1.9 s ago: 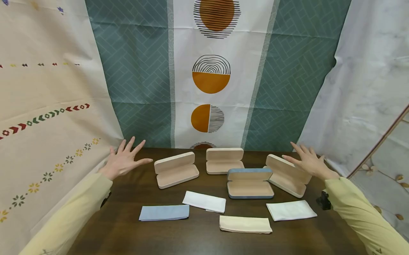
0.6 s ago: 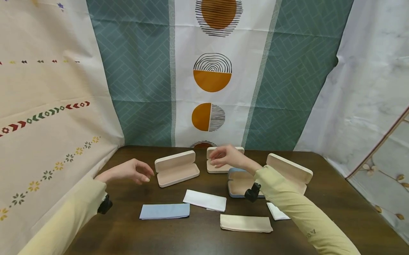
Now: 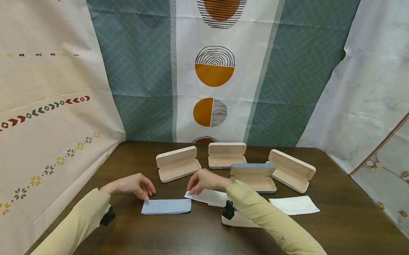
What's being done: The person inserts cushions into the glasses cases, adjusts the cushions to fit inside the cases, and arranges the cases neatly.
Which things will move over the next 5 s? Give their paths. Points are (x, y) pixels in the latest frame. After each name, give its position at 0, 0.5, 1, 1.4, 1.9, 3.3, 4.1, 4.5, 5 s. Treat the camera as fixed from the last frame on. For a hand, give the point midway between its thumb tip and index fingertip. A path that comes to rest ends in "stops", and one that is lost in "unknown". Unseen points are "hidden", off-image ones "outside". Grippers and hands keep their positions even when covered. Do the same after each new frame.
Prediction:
light blue cloth: (166, 206) (166, 206) (166, 204) (170, 190) (176, 177) (180, 168) stops
left hand: (148, 197) (148, 203) (146, 201) (148, 190) (156, 178) (161, 170) (162, 172) (156, 166) (155, 156)
right hand: (187, 193) (184, 202) (184, 199) (186, 184) (192, 170) (193, 161) (193, 162) (195, 157) (193, 149)

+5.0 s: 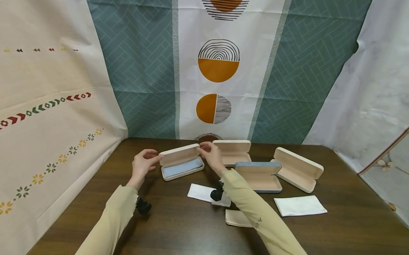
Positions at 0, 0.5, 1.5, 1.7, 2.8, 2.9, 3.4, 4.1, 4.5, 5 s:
left hand: (157, 154) (162, 152) (163, 154) (162, 155) (163, 162) (163, 162) (163, 163) (164, 166) (163, 165) (161, 159)
right hand: (196, 147) (194, 145) (196, 148) (197, 149) (197, 156) (197, 157) (197, 158) (197, 162) (198, 159) (195, 159)

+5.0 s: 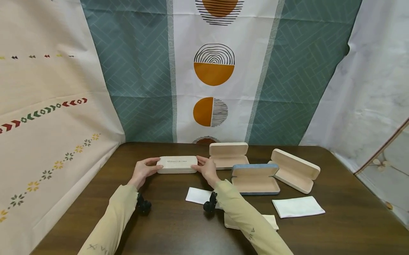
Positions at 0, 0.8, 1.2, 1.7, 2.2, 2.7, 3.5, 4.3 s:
white cloth: (202, 196) (202, 196) (202, 196) (202, 196) (202, 196) (208, 198) (209, 197) (217, 181)
left hand: (158, 163) (157, 160) (162, 149) (188, 165) (198, 189) (195, 191) (193, 193) (200, 178)
right hand: (192, 162) (192, 158) (194, 154) (206, 170) (221, 192) (222, 197) (224, 196) (235, 178)

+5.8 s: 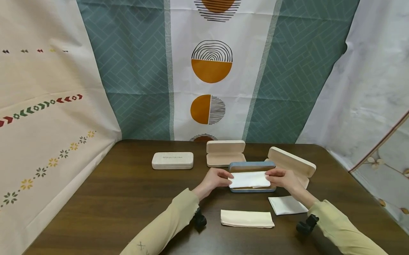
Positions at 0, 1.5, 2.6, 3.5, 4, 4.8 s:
left hand: (231, 180) (230, 180) (231, 163) (232, 165) (233, 167) (233, 171)
right hand: (265, 177) (270, 178) (273, 161) (273, 165) (273, 166) (272, 172)

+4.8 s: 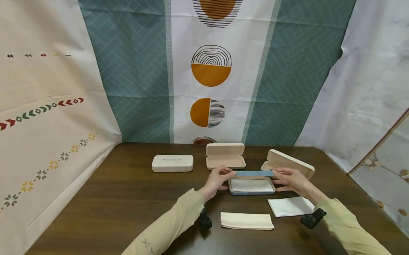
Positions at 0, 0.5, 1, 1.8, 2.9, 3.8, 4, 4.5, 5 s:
blue glasses case: (252, 182) (252, 183) (251, 183) (252, 183) (245, 182) (214, 181) (207, 181) (191, 182) (174, 184)
left hand: (233, 173) (233, 173) (232, 175) (232, 176) (226, 182) (195, 180) (188, 178) (171, 179) (154, 180)
right hand: (272, 174) (272, 174) (271, 177) (271, 177) (265, 179) (233, 181) (226, 181) (209, 181) (193, 183)

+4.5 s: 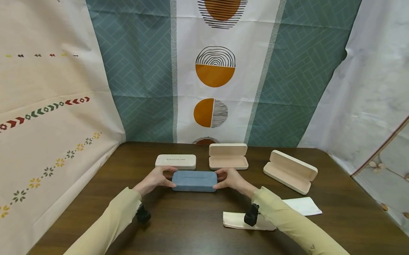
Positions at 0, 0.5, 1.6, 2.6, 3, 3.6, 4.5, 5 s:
blue glasses case: (195, 181) (178, 182) (171, 180) stops
pale yellow cloth: (245, 222) (245, 222) (245, 222) (245, 222) (245, 222) (251, 221) (246, 200) (243, 184)
left hand: (174, 178) (158, 179) (156, 168) (221, 196) (228, 209) (227, 215) (225, 199) (222, 183)
right hand: (212, 180) (196, 182) (211, 182) (261, 201) (266, 210) (266, 218) (262, 197) (260, 180)

